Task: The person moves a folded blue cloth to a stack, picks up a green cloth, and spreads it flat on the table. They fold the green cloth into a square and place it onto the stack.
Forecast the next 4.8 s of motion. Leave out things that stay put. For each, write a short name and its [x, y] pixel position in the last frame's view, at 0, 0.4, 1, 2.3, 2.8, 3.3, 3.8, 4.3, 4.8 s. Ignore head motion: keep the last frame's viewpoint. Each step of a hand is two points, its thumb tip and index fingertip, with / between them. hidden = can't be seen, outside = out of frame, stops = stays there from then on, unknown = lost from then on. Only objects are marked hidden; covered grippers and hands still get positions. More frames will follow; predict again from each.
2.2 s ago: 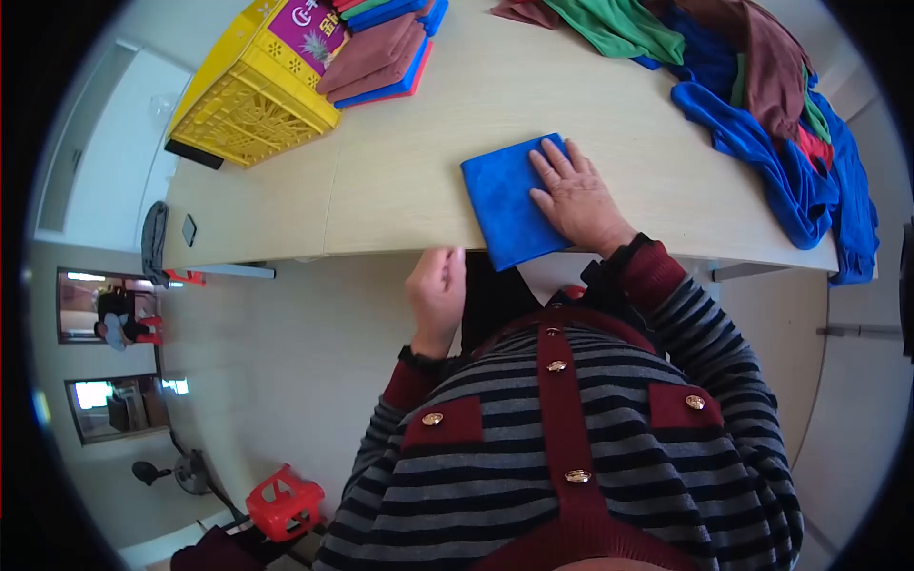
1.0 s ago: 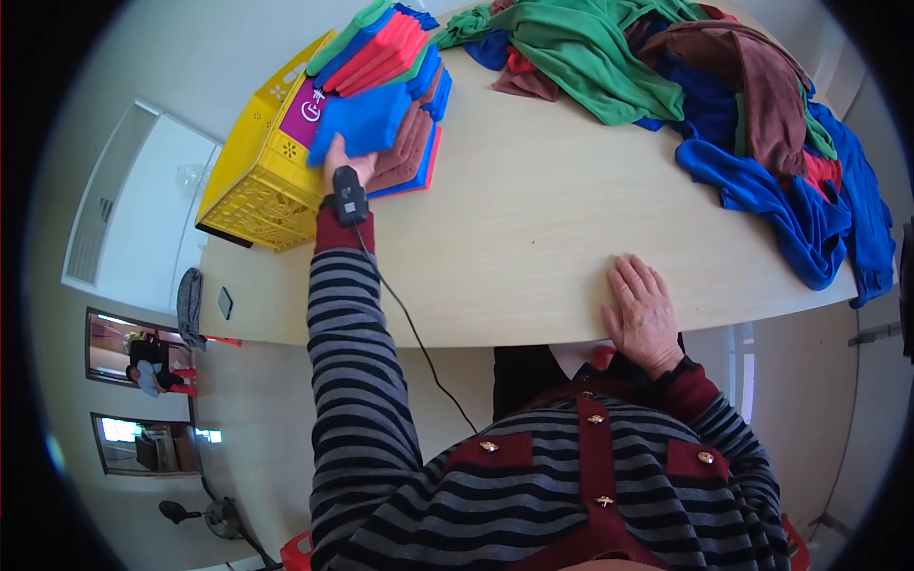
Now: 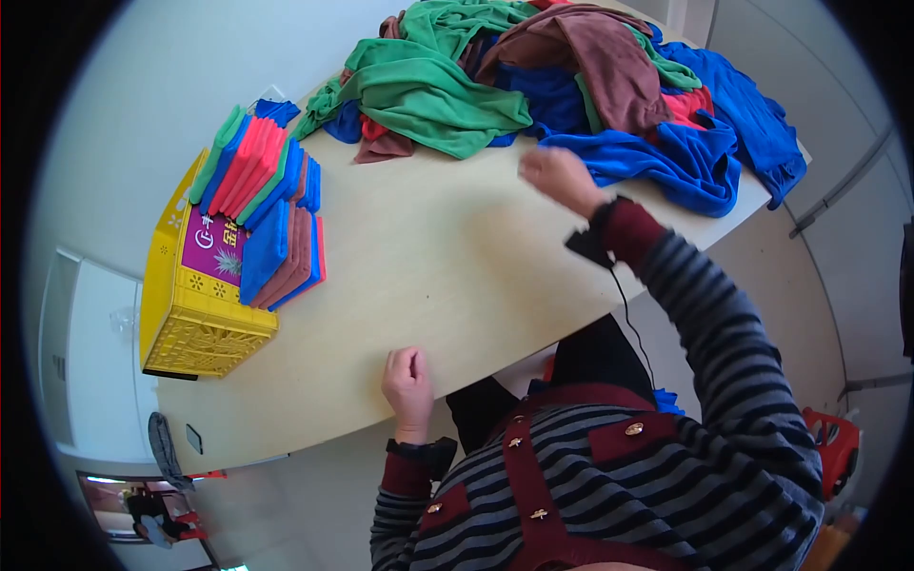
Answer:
green cloth: [428, 100] [419, 99] [433, 266] [443, 325] [493, 332] [482, 329] [383, 192] [449, 319] [436, 315]
left hand: [419, 353]/[419, 357] [418, 354]/[417, 354] [419, 358]/[417, 359] [479, 395]/[468, 390] [423, 383]/[404, 380] [324, 385]/[310, 382] [185, 325]/[180, 326] [332, 430]/[326, 431] [274, 439]/[273, 432]
right hand: [521, 170]/[526, 166] [515, 111]/[526, 105] [482, 342]/[477, 336] [519, 316]/[508, 311] [708, 153]/[696, 137] [703, 110]/[693, 101] [693, 7]/[676, 1] [666, 230]/[659, 229] [687, 189]/[680, 187]

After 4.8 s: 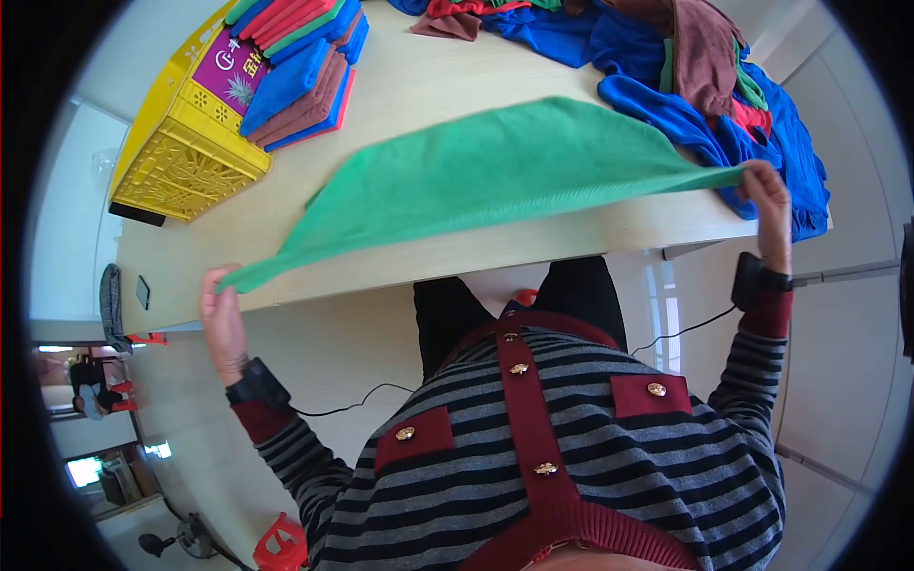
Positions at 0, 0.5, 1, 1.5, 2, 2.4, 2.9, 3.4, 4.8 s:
green cloth: [486, 168] [462, 185] [456, 193] [472, 211] [485, 226] [466, 197] [466, 197] [520, 25] [514, 145]
left hand: [229, 285]/[230, 275] [205, 162]/[214, 162] [281, 142]/[284, 150] [459, 180]/[451, 179] [476, 200]/[476, 194] [413, 110]/[406, 109] [396, 90]/[395, 91] outside [372, 162]/[384, 148]
right hand: [747, 172]/[740, 167] [703, 52]/[698, 55] [567, 85]/[566, 96] [476, 168]/[474, 176] [481, 172]/[479, 182] [503, 200]/[500, 198] [572, 184]/[567, 177] [721, 18]/[715, 11] [443, 253]/[439, 242]

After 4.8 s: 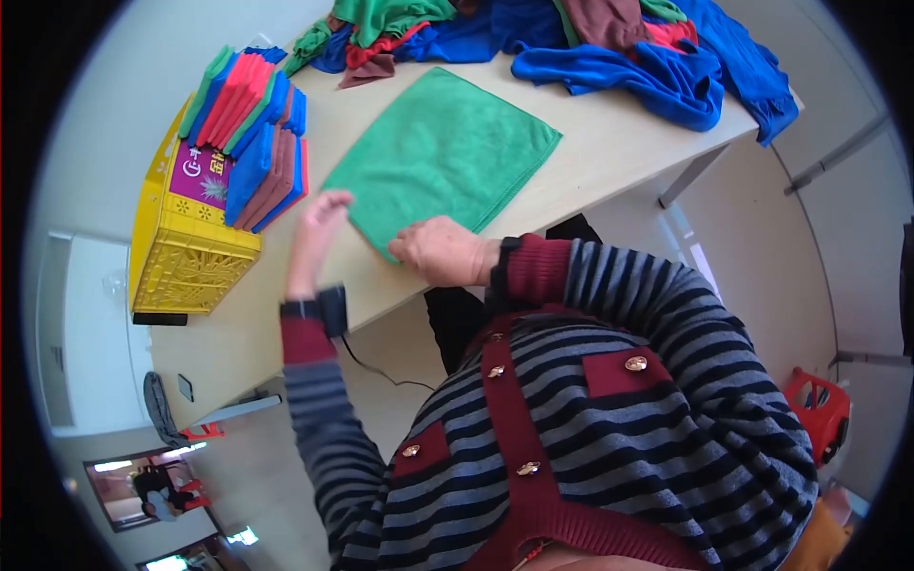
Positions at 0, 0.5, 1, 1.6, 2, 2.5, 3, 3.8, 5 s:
green cloth: [440, 160] [443, 174] [435, 184] stops
left hand: [340, 211]/[346, 198] [404, 280]/[402, 273] [405, 294]/[403, 285] [425, 273]/[423, 268] [434, 284]/[430, 279] [388, 241]/[381, 235] [383, 197]/[364, 176] [376, 262]/[357, 239] [374, 175]/[356, 157]
right hand: [411, 262]/[405, 254] [449, 253]/[435, 243] [500, 204]/[488, 201] [497, 215]/[497, 212] [509, 229]/[508, 224] [458, 205]/[453, 190] [479, 267]/[459, 245] [512, 156]/[508, 123] [441, 114]/[442, 90]

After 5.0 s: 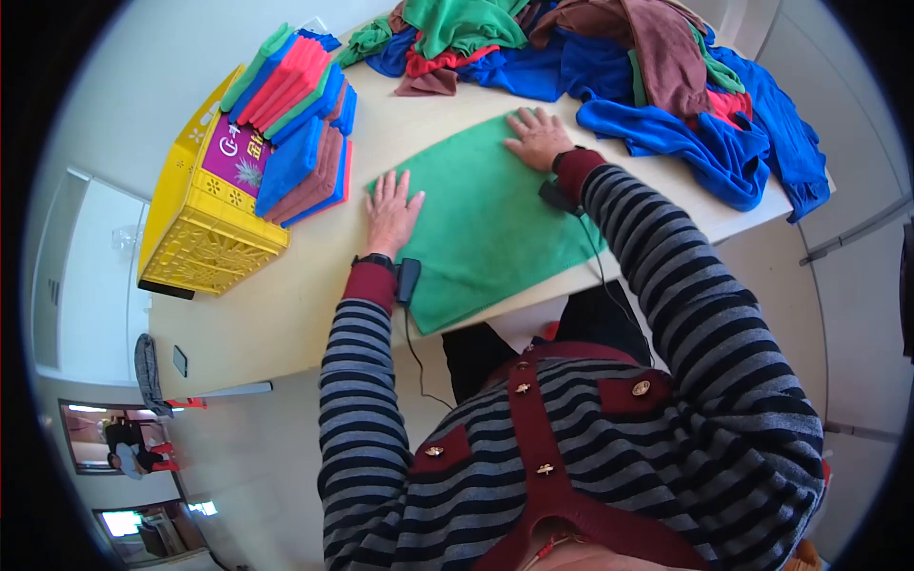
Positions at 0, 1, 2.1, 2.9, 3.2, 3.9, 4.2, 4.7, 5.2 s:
green cloth: [486, 217] [486, 217] [486, 217] [486, 217] [486, 217] [486, 217] [486, 217] [488, 237] [479, 251]
left hand: [421, 195]/[404, 171] [423, 296]/[403, 269] [456, 241]/[438, 211] [441, 180]/[427, 154] [421, 178]/[405, 159] [384, 234]/[363, 216] [460, 307]/[441, 266] [432, 343]/[437, 321] [399, 342]/[398, 332]
right hand: [503, 144]/[507, 118] [594, 217]/[596, 186] unknown

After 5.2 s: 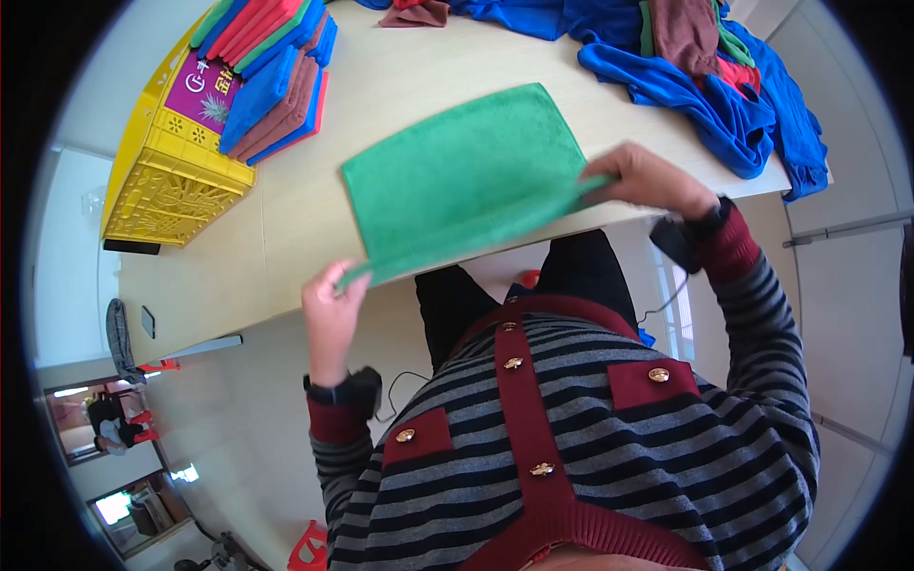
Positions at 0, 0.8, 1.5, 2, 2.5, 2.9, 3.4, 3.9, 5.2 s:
green cloth: [464, 183] [461, 161] [465, 164] [465, 164] [465, 164] [465, 164] [465, 164] [465, 164] [431, 178]
left hand: [370, 283]/[369, 271] [359, 198]/[339, 183] [373, 204]/[348, 178] [427, 196]/[407, 161] [398, 190]/[373, 163] [413, 192]/[390, 161] [406, 209]/[388, 179] [428, 184]/[409, 154] [327, 174]/[320, 151]
right hand: [592, 198]/[582, 187] [554, 123]/[563, 112] [540, 124]/[544, 107] [438, 187]/[443, 142] [529, 125]/[535, 93] [518, 154]/[524, 112] [536, 149]/[541, 113] [467, 160]/[470, 122] [427, 242]/[431, 173]

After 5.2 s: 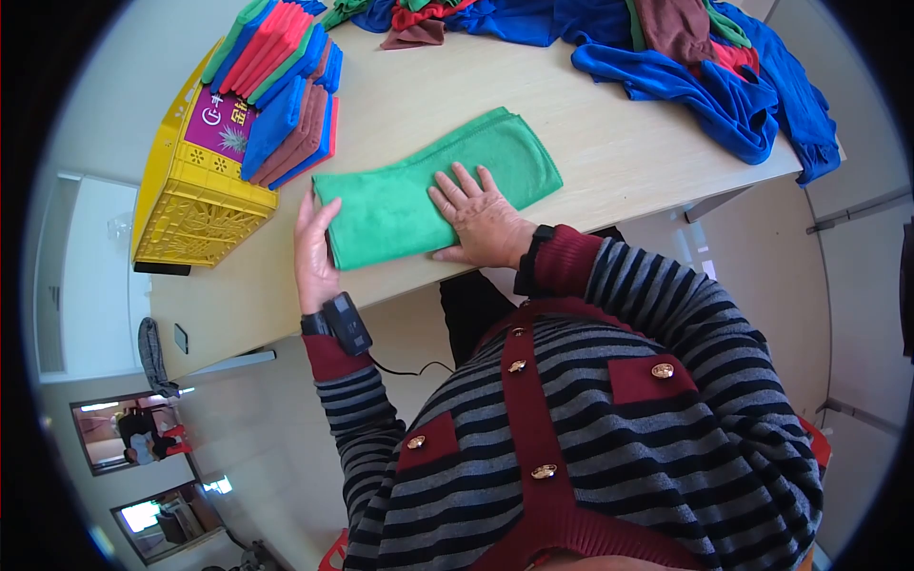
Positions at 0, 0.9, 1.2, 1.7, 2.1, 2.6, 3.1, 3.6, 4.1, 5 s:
green cloth: [436, 193] [482, 177] stops
left hand: [337, 196]/[331, 175] [509, 137]/[489, 102] [458, 192]/[442, 164] [482, 215]/[452, 168] unknown
right hand: [437, 253]/[436, 188] [488, 293]/[476, 251] [480, 281]/[472, 237] [443, 199]/[436, 165] [463, 171]/[463, 136] [471, 166]/[471, 133] stops

